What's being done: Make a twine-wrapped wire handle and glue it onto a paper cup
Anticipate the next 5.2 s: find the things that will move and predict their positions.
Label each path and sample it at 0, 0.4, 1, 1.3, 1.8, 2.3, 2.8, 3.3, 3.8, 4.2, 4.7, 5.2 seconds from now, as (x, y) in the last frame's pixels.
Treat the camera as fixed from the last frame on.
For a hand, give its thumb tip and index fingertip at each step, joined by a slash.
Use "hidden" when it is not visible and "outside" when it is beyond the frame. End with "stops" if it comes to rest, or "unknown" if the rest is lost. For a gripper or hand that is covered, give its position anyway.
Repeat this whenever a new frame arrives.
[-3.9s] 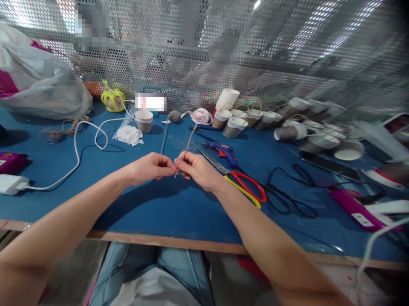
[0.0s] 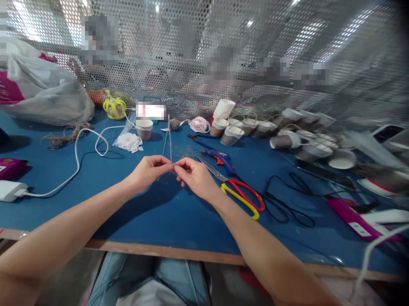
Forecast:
twine-wrapped wire: (171, 144) (173, 146) (168, 146) (161, 149) (158, 147) (154, 143) (153, 142) stops
blue hot glue gun: (222, 159) (222, 159) (222, 159) (222, 159) (222, 159) (222, 159) (222, 156) (210, 157) (203, 163) stops
left hand: (176, 166)/(171, 169) (176, 169)/(172, 172) (176, 162)/(173, 164) (173, 157)/(172, 166) (174, 160)/(166, 169) (170, 155)/(165, 163) (170, 156)/(166, 164) (168, 152)/(163, 160) stops
right hand: (174, 168)/(174, 169) (176, 170)/(175, 174) (173, 166)/(174, 170) (172, 165)/(176, 171) (172, 168)/(174, 173) (217, 144)/(216, 142) (221, 161)/(223, 156) (202, 168)/(200, 170) (195, 173)/(197, 183) stops

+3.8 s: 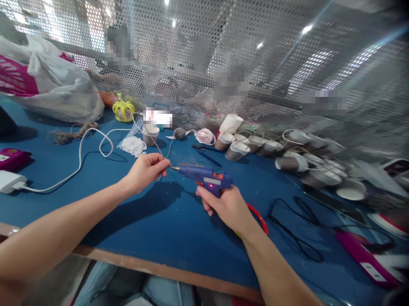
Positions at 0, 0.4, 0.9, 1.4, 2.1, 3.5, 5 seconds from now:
blue hot glue gun: (208, 178) (208, 179) (207, 179) (208, 179) (206, 180) (211, 179) (210, 170)
right hand: (198, 187)/(199, 197) (197, 187)/(200, 198) (197, 188)/(200, 197) (198, 188)/(202, 199) (202, 190)/(201, 199) (200, 188)/(201, 200) (203, 180)/(207, 189)

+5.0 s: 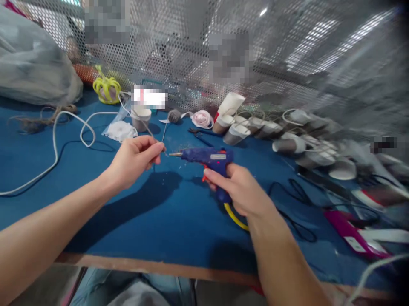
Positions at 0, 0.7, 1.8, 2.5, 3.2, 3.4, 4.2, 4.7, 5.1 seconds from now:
twine-wrapped wire: (151, 133) (153, 135) (183, 174) (191, 166) (188, 159) stops
blue hot glue gun: (210, 159) (218, 151) (222, 159) stops
strand of twine: (164, 133) (163, 131) (168, 144) stops
left hand: (163, 145)/(158, 157) (169, 157)/(162, 170) (181, 206)/(177, 214) (173, 191)/(169, 197) (176, 187)/(164, 191) (176, 186)/(164, 190) (167, 185)/(161, 190) (172, 184)/(160, 188) (168, 182)/(163, 187)
right hand: (203, 171)/(207, 179) (217, 152)/(222, 165) (178, 192)/(176, 190) (175, 184)/(178, 185) (171, 174)/(178, 180) (169, 178)/(175, 179) (168, 171)/(176, 178) (166, 173)/(174, 180) (167, 175)/(174, 179)

